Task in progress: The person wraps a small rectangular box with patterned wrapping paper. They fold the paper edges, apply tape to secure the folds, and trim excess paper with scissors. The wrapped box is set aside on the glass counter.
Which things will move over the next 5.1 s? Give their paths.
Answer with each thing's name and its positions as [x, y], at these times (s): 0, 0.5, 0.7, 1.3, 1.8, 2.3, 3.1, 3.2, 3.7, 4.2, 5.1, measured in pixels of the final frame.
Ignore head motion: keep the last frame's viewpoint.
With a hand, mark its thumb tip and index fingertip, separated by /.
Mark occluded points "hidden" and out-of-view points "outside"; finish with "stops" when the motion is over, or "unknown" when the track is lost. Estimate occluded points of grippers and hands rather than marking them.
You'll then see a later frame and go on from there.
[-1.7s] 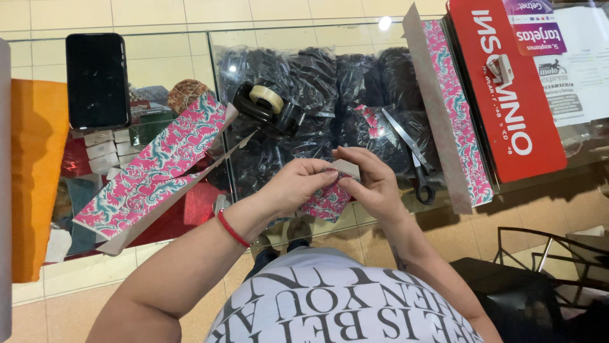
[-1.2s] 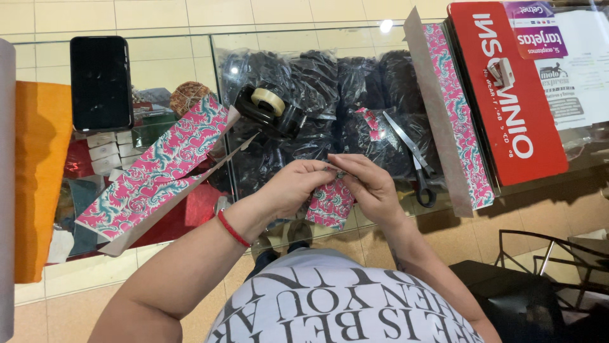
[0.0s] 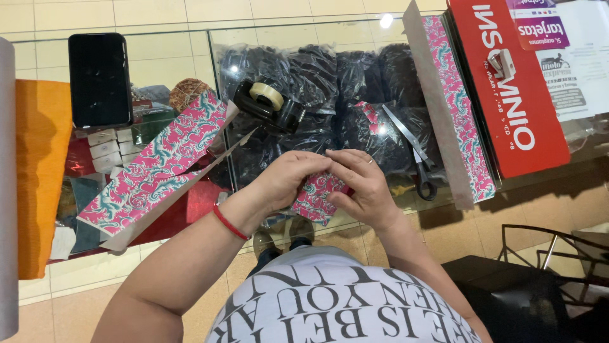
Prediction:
small pink patterned wrapped packet: [319, 196] [327, 188] [326, 188] [325, 195] [329, 193] [326, 196] [329, 194] [329, 193] [326, 192] [327, 179] [331, 177]
left hand: [329, 165]/[334, 165] [336, 169]/[343, 167] [337, 168]/[344, 163] [338, 171]/[343, 168] [334, 168]/[341, 174] [339, 171]/[340, 174] [332, 160]/[330, 170] [332, 161]/[331, 170] [333, 162]/[333, 170] [341, 168]/[338, 167] [337, 175]/[339, 166]
right hand: [325, 199]/[324, 160] [360, 168]/[344, 149] [346, 170]/[347, 169] [345, 168]/[345, 180] [346, 167]/[347, 181] [344, 169]/[345, 181] [352, 166]/[352, 181] [351, 166]/[352, 180] [348, 166]/[349, 180] [355, 160]/[349, 171] [384, 155]/[382, 148]

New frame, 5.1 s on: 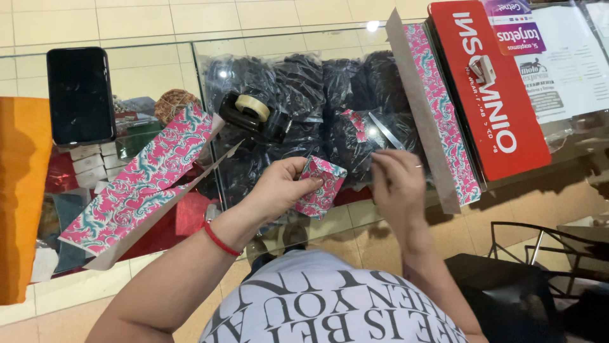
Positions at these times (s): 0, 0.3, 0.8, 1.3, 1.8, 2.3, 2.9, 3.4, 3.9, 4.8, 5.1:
small pink patterned wrapped packet: [320, 187] [326, 204] [325, 201] [318, 192] [314, 184] [312, 182] [306, 189] [312, 190] [307, 196] stops
black-handled scissors: [391, 139] [398, 134] [403, 140] stops
tiny pink paper scrap: [356, 123] [356, 123] [351, 120] [338, 86] [348, 91] stops
left hand: [326, 185]/[328, 175] [332, 204]/[334, 197] [330, 201]/[332, 196] [320, 190]/[324, 181] [322, 179]/[321, 168] [320, 174]/[320, 165] [316, 162]/[318, 163] [321, 170]/[322, 166] [315, 175]/[317, 174] [315, 168]/[317, 173] [313, 168]/[316, 173]
right hand: [372, 163]/[370, 156] [402, 152]/[394, 141] [368, 140]/[357, 138] [351, 74]/[342, 74] [329, 160]/[329, 145] [331, 160]/[326, 153] [320, 178]/[316, 166] [334, 172]/[332, 177] [324, 175]/[324, 178] [331, 167]/[328, 173] [327, 167]/[328, 175]

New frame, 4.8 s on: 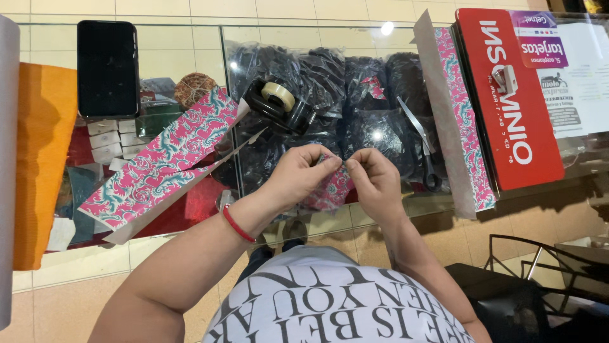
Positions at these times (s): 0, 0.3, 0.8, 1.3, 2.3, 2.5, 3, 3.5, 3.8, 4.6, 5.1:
small pink patterned wrapped packet: [330, 187] [329, 187] [333, 180] [337, 173] [329, 152] [247, 89] [206, 78] [195, 85] stops
black tape dispenser: [280, 105] [280, 105] [280, 105] [280, 105] [280, 105] [280, 105] [280, 105] [279, 105] [296, 90] [287, 98] [287, 98]
forked strip of pink patterned wrapping paper: [163, 163] [163, 163] [163, 163] [163, 163] [163, 163] [163, 163] [163, 163] [165, 164] [188, 172] stops
left hand: [337, 160]/[338, 165] [335, 160]/[338, 166] [337, 158]/[336, 165] [335, 158]/[334, 161] [323, 159]/[317, 143] [228, 103]/[227, 75] [187, 80]/[189, 64] [208, 211]/[182, 194] [223, 220]/[206, 202] [170, 232]/[159, 212] [175, 240]/[147, 214]
right hand: [352, 161]/[349, 167] [348, 161]/[348, 169] [361, 160]/[355, 164] [370, 155]/[358, 150] [359, 153]/[358, 143] [351, 164]/[345, 160] [339, 173]/[336, 170] [287, 135]/[304, 80] [300, 121]/[327, 70] [233, 220]/[222, 197] [237, 223]/[224, 196]

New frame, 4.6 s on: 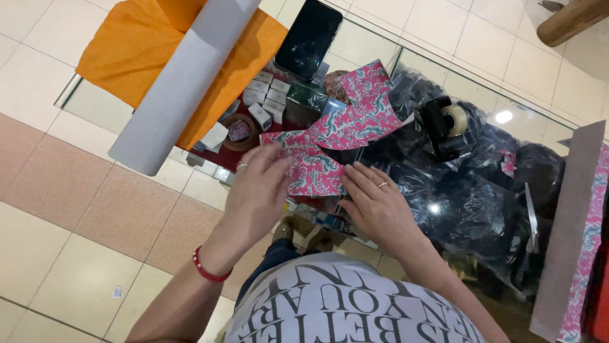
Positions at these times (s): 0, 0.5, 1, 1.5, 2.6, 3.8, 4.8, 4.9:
black-handled scissors: [531, 233] [531, 233] [531, 233] [528, 221] [396, 224] [351, 233] [372, 213] [368, 212]
left hand: [291, 179]/[292, 160] [288, 188]/[282, 156] [291, 185]/[280, 151] [288, 181]/[277, 147] [387, 233]/[396, 203] [350, 203]/[345, 211] [291, 183]/[272, 165] [294, 189]/[277, 163]
right hand: [335, 201]/[339, 177] [334, 204]/[339, 177] [451, 208]/[463, 188] [517, 235]/[525, 229] [406, 235]/[406, 226] [363, 255]/[347, 231] [385, 228]/[364, 212] [383, 227]/[361, 216]

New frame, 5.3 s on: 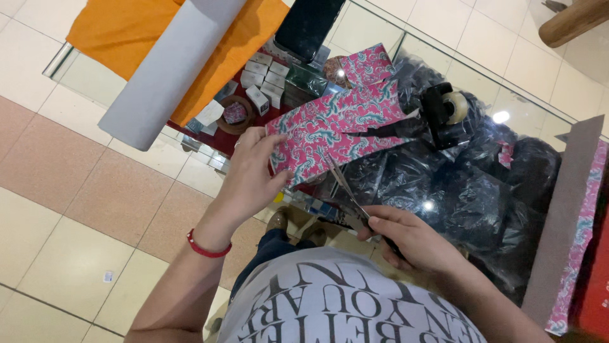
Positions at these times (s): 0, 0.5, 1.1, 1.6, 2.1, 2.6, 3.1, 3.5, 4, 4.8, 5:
black-handled scissors: [358, 208] [357, 213] [354, 220] [345, 212] [336, 202] [334, 197] stops
forked strip of pink patterned wrapping paper: [331, 129] [323, 131] [318, 124] [321, 124] [320, 122] [321, 121] [319, 120] [321, 119] [320, 119] [320, 122] [325, 128]
left hand: [294, 173]/[286, 139] [284, 157]/[291, 132] [287, 153]/[285, 120] [290, 154]/[284, 120] [291, 152]/[287, 119] [293, 153]/[287, 118] [290, 152]/[286, 118] [292, 151]/[287, 117] [291, 151]/[287, 118] [291, 155]/[287, 121] [297, 161]/[294, 125]
right hand: [373, 219]/[356, 212] [373, 228]/[355, 216] [373, 237]/[354, 227] [357, 222]/[343, 216] [344, 211]/[328, 203] [344, 210]/[327, 200] stops

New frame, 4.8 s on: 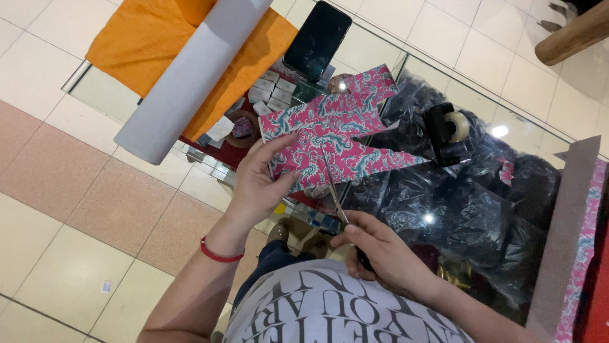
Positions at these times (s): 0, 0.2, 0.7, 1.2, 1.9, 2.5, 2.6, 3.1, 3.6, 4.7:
black-handled scissors: [339, 208] [340, 208] [339, 206] [338, 205] [334, 201] [333, 200] [333, 199] [331, 198] [328, 202] [395, 196]
forked strip of pink patterned wrapping paper: [326, 139] [330, 146] [332, 149] [331, 147] [327, 150] [327, 149] [329, 151] [330, 153] [329, 154] [344, 138]
left hand: [299, 171]/[295, 139] [304, 177]/[301, 143] [305, 184]/[304, 151] [304, 184]/[301, 150] [300, 190]/[298, 156] [300, 190]/[298, 157] [301, 193]/[298, 160] [302, 197]/[299, 164] [299, 202]/[297, 168] [296, 201]/[287, 163]
right hand: [350, 224]/[334, 216] [349, 224]/[335, 213] [348, 218]/[330, 212] [349, 218]/[330, 212] [344, 214]/[326, 206] [343, 216]/[324, 209] [344, 213]/[326, 208] [342, 214]/[324, 209] [340, 215]/[323, 211] [399, 229]/[400, 204]

